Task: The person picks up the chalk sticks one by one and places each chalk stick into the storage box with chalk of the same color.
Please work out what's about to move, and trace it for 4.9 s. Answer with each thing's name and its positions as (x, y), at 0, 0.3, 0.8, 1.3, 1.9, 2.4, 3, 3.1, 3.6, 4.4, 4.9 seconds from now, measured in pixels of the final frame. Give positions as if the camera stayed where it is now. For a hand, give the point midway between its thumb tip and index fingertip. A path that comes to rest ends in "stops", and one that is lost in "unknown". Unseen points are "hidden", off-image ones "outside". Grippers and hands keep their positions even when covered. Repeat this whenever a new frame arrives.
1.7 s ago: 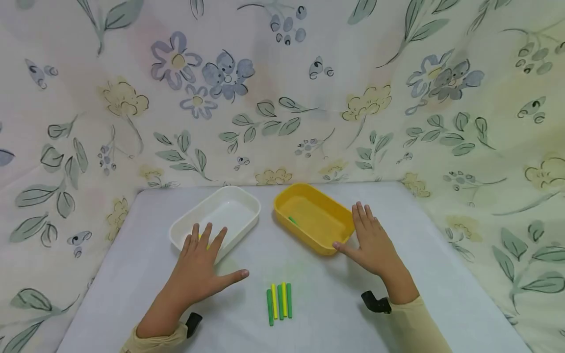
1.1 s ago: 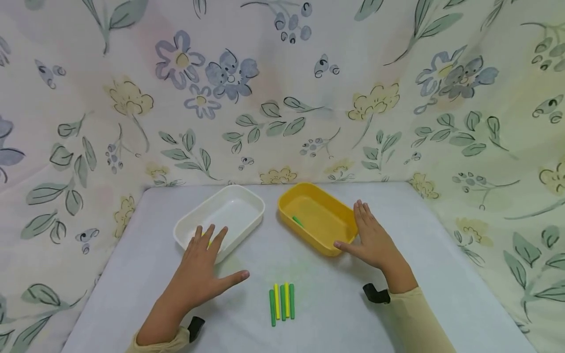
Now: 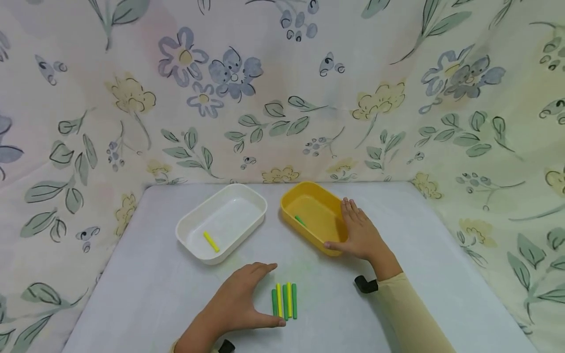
green chalk stick: (275, 303) (275, 303) (275, 303) (274, 302) (270, 293) (277, 281) (284, 259) (286, 256) (290, 238) (301, 220) (304, 218)
left hand: (280, 293) (279, 304) (277, 308) (278, 307) (274, 298) (279, 285) (287, 262) (289, 259) (293, 240) (302, 223) (305, 220)

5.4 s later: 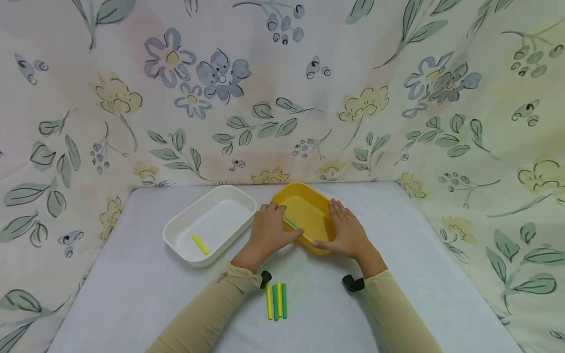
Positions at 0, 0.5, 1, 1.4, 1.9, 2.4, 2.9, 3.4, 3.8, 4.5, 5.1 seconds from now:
left hand: (293, 220) (287, 226) (286, 247) (279, 270) (283, 294) (285, 300) (285, 303) (285, 303) (285, 302) stops

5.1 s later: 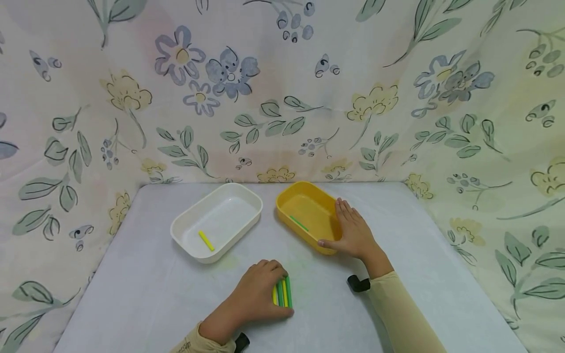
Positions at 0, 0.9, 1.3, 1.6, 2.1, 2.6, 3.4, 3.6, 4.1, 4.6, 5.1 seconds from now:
green chalk stick: (289, 292) (287, 275) (289, 268) (290, 264) (290, 257) (289, 245) (291, 226) (291, 223) (295, 220) stops
left hand: (291, 296) (288, 279) (290, 272) (291, 268) (291, 260) (291, 248) (292, 227) (292, 225) (297, 222) stops

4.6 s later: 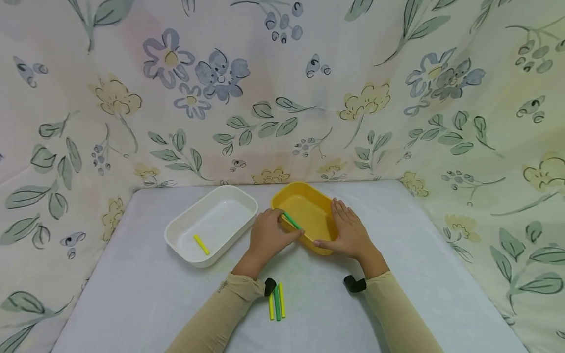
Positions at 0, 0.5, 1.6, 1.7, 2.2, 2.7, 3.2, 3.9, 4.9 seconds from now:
green chalk stick: (277, 302) (277, 302) (277, 302) (277, 302) (277, 302) (277, 302) (277, 302) (274, 299) (277, 291)
left hand: (293, 223) (292, 223) (283, 235) (282, 238) (278, 256) (285, 275) (282, 290) (281, 304) (282, 295)

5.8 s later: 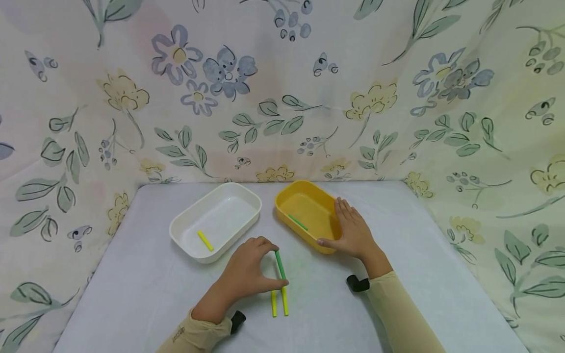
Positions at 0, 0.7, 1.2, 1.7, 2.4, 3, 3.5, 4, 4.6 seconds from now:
green chalk stick: (280, 265) (281, 248) (289, 243) (291, 241) (292, 235) (293, 230) (295, 226) (297, 222) (298, 221)
left hand: (283, 267) (283, 251) (290, 246) (294, 243) (294, 237) (294, 231) (296, 227) (299, 223) (300, 222)

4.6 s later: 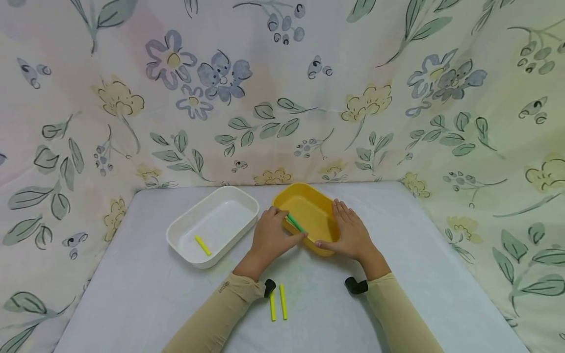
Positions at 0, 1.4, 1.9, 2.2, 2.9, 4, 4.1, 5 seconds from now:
left hand: (297, 224) (284, 232) (268, 231) (254, 228) (227, 230) (206, 226) unknown

